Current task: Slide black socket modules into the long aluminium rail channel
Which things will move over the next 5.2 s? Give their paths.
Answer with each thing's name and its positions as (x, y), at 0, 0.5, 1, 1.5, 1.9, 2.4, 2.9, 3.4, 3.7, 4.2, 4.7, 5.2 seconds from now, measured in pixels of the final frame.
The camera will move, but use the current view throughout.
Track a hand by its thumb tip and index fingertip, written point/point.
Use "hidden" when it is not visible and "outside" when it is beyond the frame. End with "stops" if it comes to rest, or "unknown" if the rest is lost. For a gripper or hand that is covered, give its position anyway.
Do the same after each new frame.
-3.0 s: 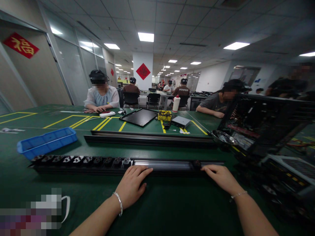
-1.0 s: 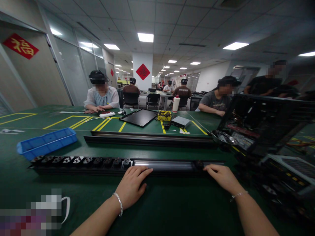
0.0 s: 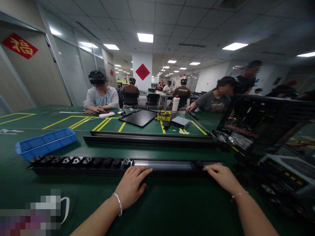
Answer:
black socket module: (199, 165) (199, 165) (200, 165) (201, 164) (202, 164) (203, 164) (210, 164) (203, 162) (203, 163) (203, 162) stops
right hand: (206, 168)/(202, 171) (207, 168)/(203, 171) (208, 168)/(204, 171) (208, 168)/(205, 171) (209, 168)/(206, 172) (209, 167)/(208, 172) (206, 163)/(206, 159) (199, 162)/(201, 157) (199, 162)/(200, 157) (201, 162)/(201, 155) (201, 162)/(204, 156) (201, 162)/(205, 157)

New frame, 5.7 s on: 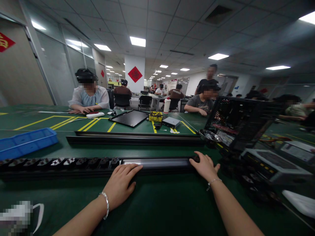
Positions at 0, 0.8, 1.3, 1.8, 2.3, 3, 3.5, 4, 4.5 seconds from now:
black socket module: (195, 158) (197, 158) (197, 159) (199, 159) (201, 158) (203, 158) (205, 158) (207, 158) (209, 158)
right hand: (191, 158)/(194, 154) (192, 158)/(197, 154) (192, 158)/(197, 156) (194, 158)/(198, 156) (196, 158)/(200, 155) (199, 158)/(201, 154) (200, 158)/(205, 154) (201, 158)/(205, 154) (204, 158)/(207, 155)

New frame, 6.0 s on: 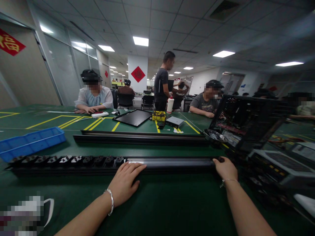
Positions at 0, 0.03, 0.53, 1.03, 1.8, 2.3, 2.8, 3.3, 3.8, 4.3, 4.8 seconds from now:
black socket module: (220, 159) (220, 159) (220, 159) (222, 160) (228, 161) (239, 160) (232, 155) hidden hidden hidden hidden
left hand: (136, 180)/(146, 166) (136, 180)/(146, 166) (135, 180)/(146, 166) (135, 180)/(146, 166) (136, 179)/(146, 166) (136, 180)/(146, 166) (137, 178)/(146, 166) (125, 164)/(124, 155) (120, 164)/(121, 156) stops
right hand: (214, 158)/(218, 158) (214, 158)/(218, 158) (215, 158)/(219, 158) (216, 158)/(220, 158) (223, 160)/(227, 159) (229, 159)/(242, 156) (228, 157)/(232, 150) (179, 160)/(176, 153) (178, 160)/(174, 155) stops

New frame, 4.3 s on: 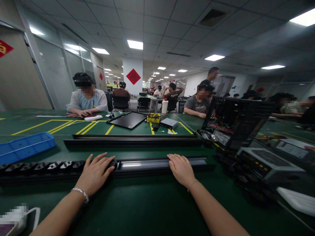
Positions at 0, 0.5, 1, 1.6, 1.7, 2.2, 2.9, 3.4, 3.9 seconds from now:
left hand: (113, 167)/(115, 158) (114, 167)/(115, 160) (115, 167)/(115, 159) (115, 166)/(115, 160) (115, 167)/(115, 160) (115, 167)/(115, 159) (116, 167)/(116, 159) (118, 171)/(116, 159) (119, 171)/(117, 159)

